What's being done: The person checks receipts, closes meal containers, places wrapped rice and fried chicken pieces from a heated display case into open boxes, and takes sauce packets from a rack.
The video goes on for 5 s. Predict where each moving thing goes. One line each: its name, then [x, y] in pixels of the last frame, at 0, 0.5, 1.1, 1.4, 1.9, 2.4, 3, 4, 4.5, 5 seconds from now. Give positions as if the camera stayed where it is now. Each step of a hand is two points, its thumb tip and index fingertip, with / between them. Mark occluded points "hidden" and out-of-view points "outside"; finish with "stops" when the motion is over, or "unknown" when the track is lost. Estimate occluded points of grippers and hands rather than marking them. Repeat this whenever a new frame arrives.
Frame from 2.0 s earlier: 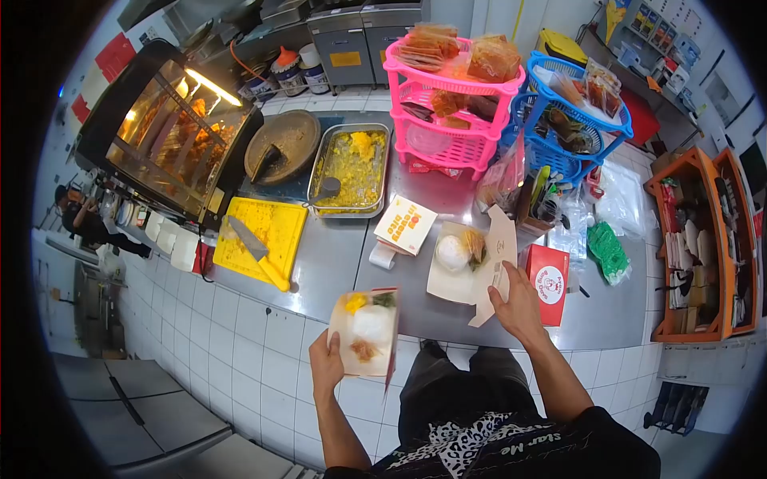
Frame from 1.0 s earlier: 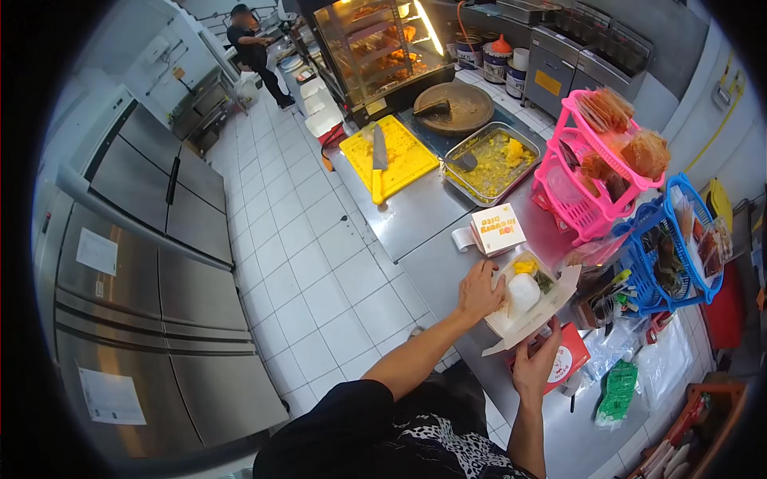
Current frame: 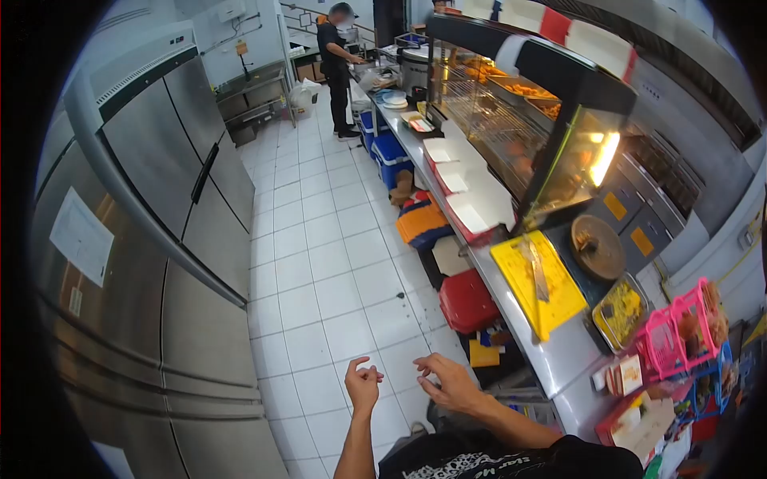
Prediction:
small printed noodle box: [417, 122] [417, 122] [417, 122] [420, 125] [411, 124] [409, 121] [368, 132] [456, 389] [601, 389] [585, 397]
left hand: [375, 368]/[369, 360] [294, 309]/[294, 306] [317, 173]/[316, 176] [395, 107]/[397, 107] [410, 116]/[413, 121] [393, 116]/[414, 112] [360, 137]/[381, 130] [440, 363]/[484, 373] [583, 390]/[592, 363] [566, 383]/[584, 384]
right hand: [421, 379]/[417, 364] [351, 188]/[351, 182] [396, 132]/[397, 135] [421, 130]/[426, 136] [416, 137]/[420, 140] [415, 133]/[413, 143] [362, 141]/[358, 149] [430, 397]/[433, 430] [597, 405]/[610, 404] [587, 416]/[596, 402]

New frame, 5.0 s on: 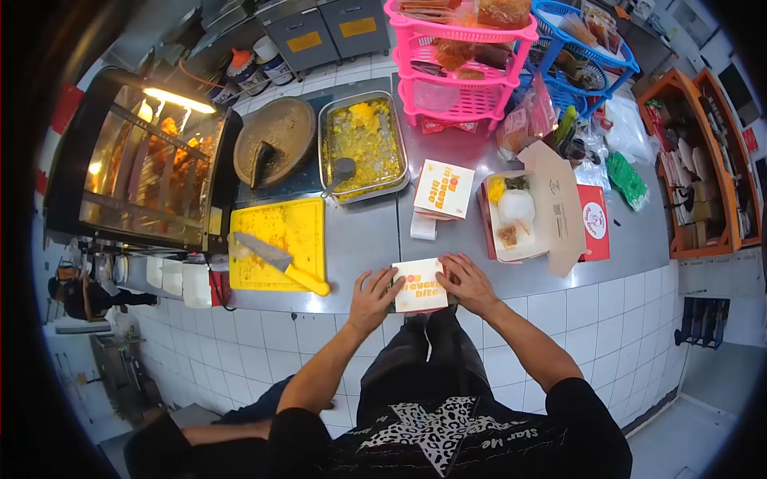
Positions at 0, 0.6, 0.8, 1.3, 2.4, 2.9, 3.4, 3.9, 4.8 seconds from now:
small printed noodle box: [419, 285] [419, 292] [403, 290] [333, 267] [337, 278] [368, 311] [398, 319] [435, 284] [433, 292]
left hand: [388, 293]/[402, 275] [405, 314]/[419, 274] [393, 318]/[410, 265] [322, 297]/[350, 222] [328, 322]/[352, 226] [348, 332]/[377, 280] [399, 298]/[404, 308] [418, 293]/[405, 297] [412, 363]/[414, 347]
right hand: [454, 281]/[440, 268] [421, 310]/[442, 273] [397, 317]/[418, 281] [344, 296]/[342, 266] [348, 298]/[345, 274] [410, 311]/[411, 286] [438, 304]/[435, 298] [436, 345]/[437, 336] [445, 399]/[453, 390]

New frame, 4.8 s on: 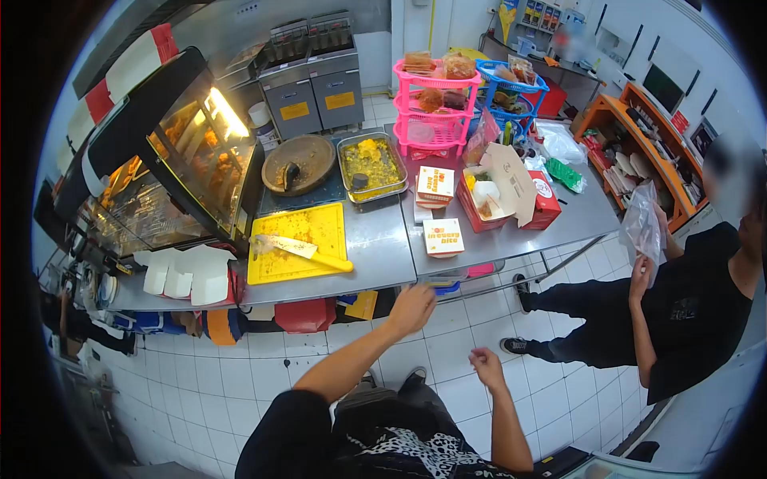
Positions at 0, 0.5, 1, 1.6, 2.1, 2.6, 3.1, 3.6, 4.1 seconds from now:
small printed noodle box: [442, 237] [437, 231] [437, 159] [438, 172] stops
left hand: [435, 308]/[434, 295] [324, 351]/[323, 345] [323, 298]/[327, 288] [368, 266]/[369, 256] [415, 233]/[419, 220] [414, 241]/[417, 223] [414, 245]/[417, 225] [413, 260]/[415, 235] [399, 278]/[402, 265]
right hand: [468, 358]/[472, 352] [422, 246]/[449, 220] [420, 169]/[453, 151] [425, 216]/[441, 210] [427, 234]/[435, 231] [420, 223]/[418, 202] [428, 230]/[432, 211] stops

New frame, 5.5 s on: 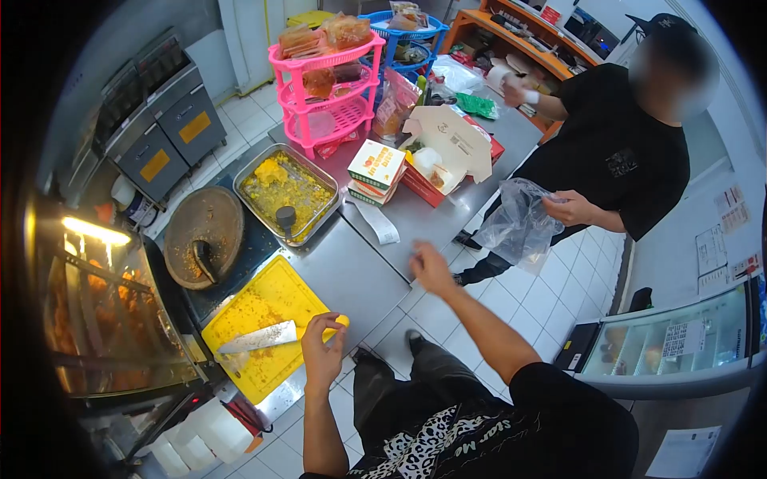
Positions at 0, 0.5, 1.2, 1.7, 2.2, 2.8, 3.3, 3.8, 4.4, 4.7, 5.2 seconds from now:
empty red box with white interior: [171, 461] [171, 461] [171, 461] [171, 461] [171, 461] [171, 461] outside outside outside outside outside
empty red box with white interior: [195, 449] [195, 449] [195, 449] [195, 449] [195, 449] [174, 462] [182, 467] [188, 464] [189, 460] [184, 459] [174, 458]
empty red box with white interior: [223, 431] [223, 431] [223, 431] [223, 431] [225, 407] [203, 431] [210, 438] [213, 435] [212, 431] [205, 431] [197, 434]
left hand: [341, 329]/[340, 328] [385, 386]/[379, 379] [409, 453]/[409, 451] outside outside outside [165, 476]/[158, 475] [184, 475]/[181, 470] [184, 467]/[184, 468] [178, 466]/[175, 467] unknown
right hand: [414, 261]/[416, 240] [457, 226]/[480, 190] [426, 372]/[411, 349] [309, 469]/[304, 462] [205, 434]/[214, 417] [185, 454]/[184, 442] [192, 461]/[191, 449] [189, 453]/[194, 445] [193, 452]/[195, 447] [182, 455]/[190, 447] unknown

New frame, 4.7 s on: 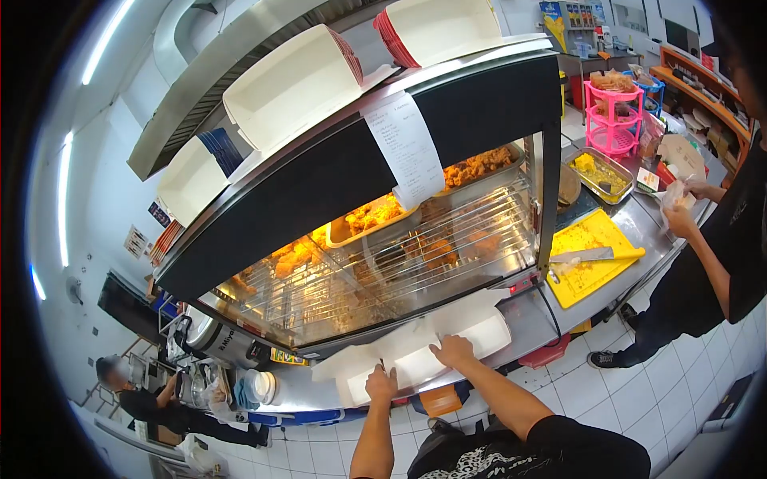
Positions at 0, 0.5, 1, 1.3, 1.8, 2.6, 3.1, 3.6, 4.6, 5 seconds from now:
long printed order receipt: [405, 147] [405, 147] [420, 188] [419, 195] [430, 199] [431, 197] [426, 204] [428, 205] [426, 184] [428, 184]
left hand: [394, 369]/[383, 372] [362, 254]/[353, 223] [391, 154]/[391, 104] [389, 159]/[392, 107] [389, 162]/[392, 104] [390, 163]/[394, 106] [384, 158]/[393, 106] [388, 159]/[393, 108] [395, 165]/[380, 109] [394, 165]/[381, 109]
right hand: [432, 349]/[446, 347] [459, 216]/[487, 173] [429, 255]/[435, 230] [442, 280]/[443, 261] [467, 296]/[464, 288] [469, 291]/[468, 283] [465, 290]/[462, 285] [468, 286]/[465, 281] [465, 283]/[464, 278] [465, 281]/[464, 277]

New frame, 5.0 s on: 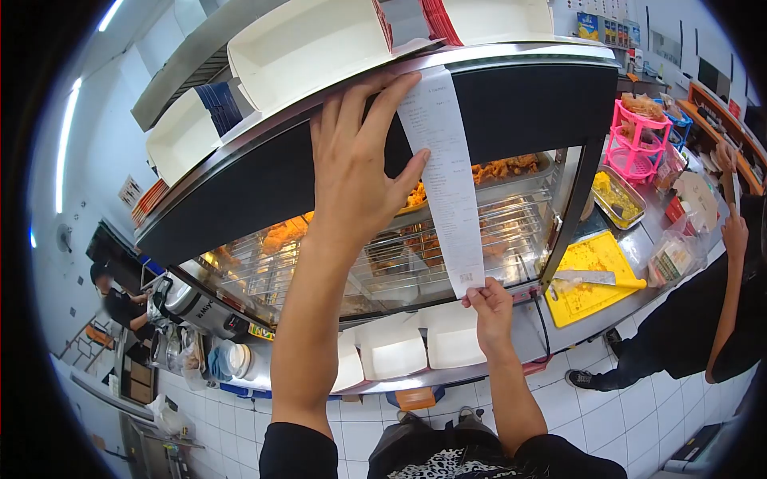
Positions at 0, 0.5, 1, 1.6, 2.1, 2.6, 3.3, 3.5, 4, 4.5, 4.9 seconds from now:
long printed order receipt: [449, 180] [449, 179] [449, 179] [449, 179] [437, 192] [440, 194] [441, 188] [445, 191] [436, 150] [437, 152] [446, 186]
left hand: [419, 152]/[417, 81] [417, 153]/[416, 80] [420, 164]/[419, 80] [421, 164]/[417, 80] [404, 159]/[407, 79] [403, 149]/[406, 80] [420, 164]/[413, 78] stops
right hand: [468, 290]/[467, 285] [468, 288]/[466, 281] [466, 287]/[467, 282] [467, 287]/[466, 281] [462, 287]/[460, 287] [468, 286]/[464, 288] [470, 288]/[467, 287] [471, 285]/[467, 281] [473, 288]/[468, 282] [472, 224]/[508, 176] [450, 263]/[458, 237]

